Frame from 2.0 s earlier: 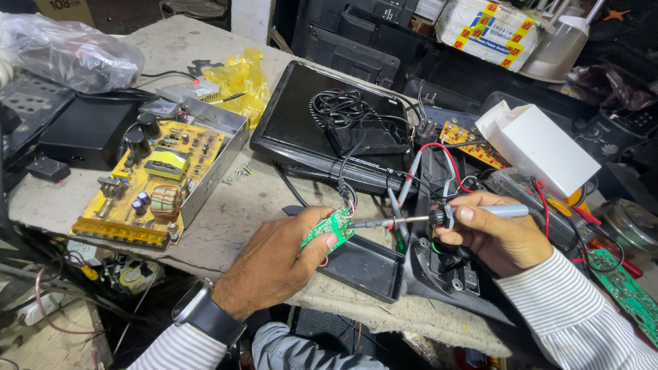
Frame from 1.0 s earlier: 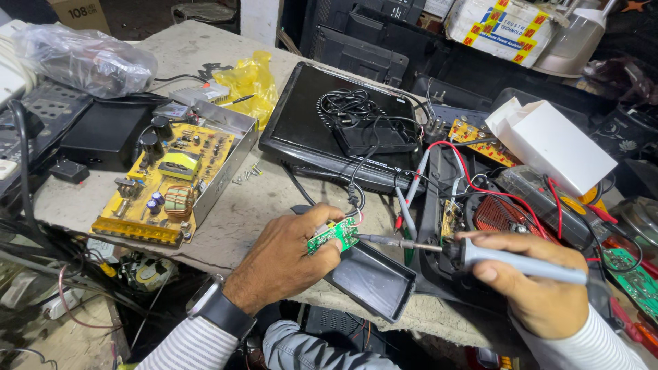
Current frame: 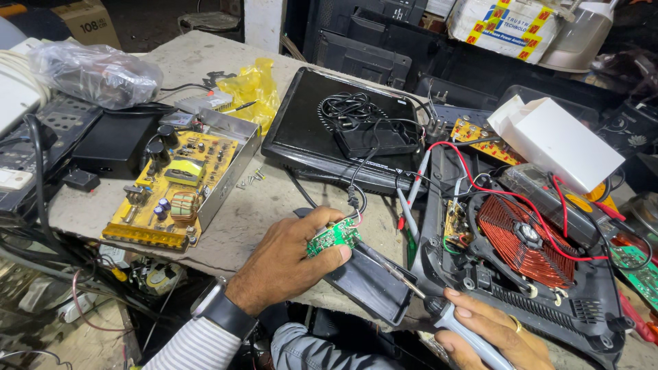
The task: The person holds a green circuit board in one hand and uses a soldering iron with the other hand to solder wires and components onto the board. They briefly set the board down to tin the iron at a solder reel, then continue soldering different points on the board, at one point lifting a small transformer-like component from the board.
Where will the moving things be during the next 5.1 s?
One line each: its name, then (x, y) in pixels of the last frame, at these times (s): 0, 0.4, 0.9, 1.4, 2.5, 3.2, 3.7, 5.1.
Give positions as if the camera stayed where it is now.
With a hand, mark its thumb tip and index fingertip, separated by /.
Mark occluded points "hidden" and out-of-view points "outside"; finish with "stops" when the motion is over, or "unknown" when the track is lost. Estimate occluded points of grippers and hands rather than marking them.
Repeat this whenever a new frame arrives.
grey-handled soldering iron: (440, 309) (434, 313) (429, 310) (430, 307) (427, 310) (423, 308) (438, 301) (438, 322)
left hand: (346, 254)/(343, 225) (346, 253)/(343, 223) (344, 252)/(346, 217) (342, 253)/(341, 217) (342, 253)/(335, 220) (350, 243)/(341, 219) (331, 210)/(348, 231) (355, 237)/(348, 225)
right hand: (440, 332)/(459, 308) (433, 334)/(456, 312) (429, 330)/(451, 310) (431, 322)/(450, 308) (426, 332)/(450, 308) (419, 331)/(444, 311) (438, 327)/(458, 302) (439, 350)/(465, 325)

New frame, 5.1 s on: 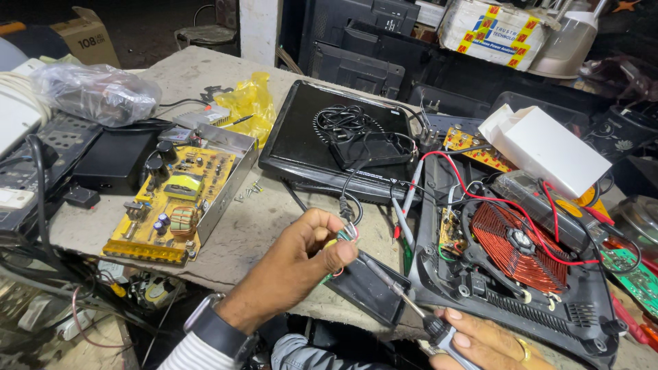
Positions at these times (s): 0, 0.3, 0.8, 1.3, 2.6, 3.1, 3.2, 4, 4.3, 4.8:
small green circuit board: (337, 250) (358, 264) (359, 262) (358, 269) (309, 243) (313, 243) (313, 243) (308, 250) stops
grey-handled soldering iron: (437, 330) (463, 340) (482, 352) (486, 354) (401, 306) (383, 310) (376, 312) (360, 318) stops
left hand: (353, 249)/(346, 237) (395, 298)/(359, 247) (389, 284)/(358, 238) (381, 286)/(354, 248) (301, 203)/(313, 222) (306, 206)/(318, 220) (306, 206)/(318, 219) (292, 205)/(300, 236) (302, 207)/(305, 232) (302, 207)/(309, 225)
right hand: (439, 359)/(463, 333) (493, 351)/(475, 327) (503, 351)/(484, 331) outside/(517, 361) (399, 326)/(421, 303) (376, 328)/(398, 318) (371, 330)/(389, 326) (357, 335)/(351, 344) stops

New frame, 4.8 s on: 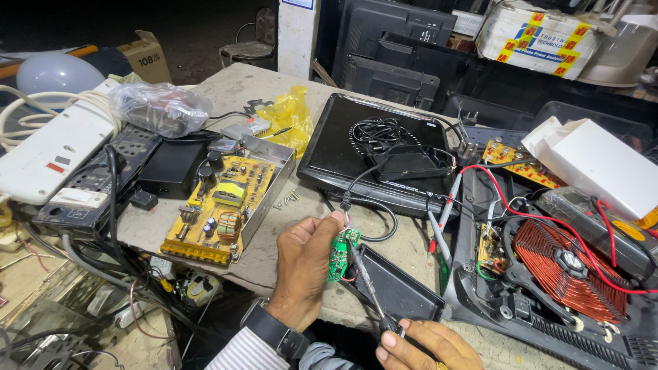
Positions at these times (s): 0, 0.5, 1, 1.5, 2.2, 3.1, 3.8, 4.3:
small green circuit board: (341, 255) (338, 254) (333, 254) (337, 252) (345, 245) (351, 248) stops
grey-handled soldering iron: (390, 328) (387, 326) (384, 325) (394, 328) (414, 329) (406, 327) (404, 324) (447, 308)
left hand: (338, 216)/(344, 234) (336, 214)/(343, 229) (334, 216)/(342, 229) (339, 215)/(345, 229) (346, 221)/(359, 217) (345, 216)/(365, 223) stops
right hand: (390, 345)/(381, 353) (387, 347)/(379, 350) (378, 341)/(375, 349) (385, 343)/(384, 350) (414, 354)/(415, 345) (405, 352)/(403, 344) (404, 350)/(403, 338) (448, 334)/(460, 317)

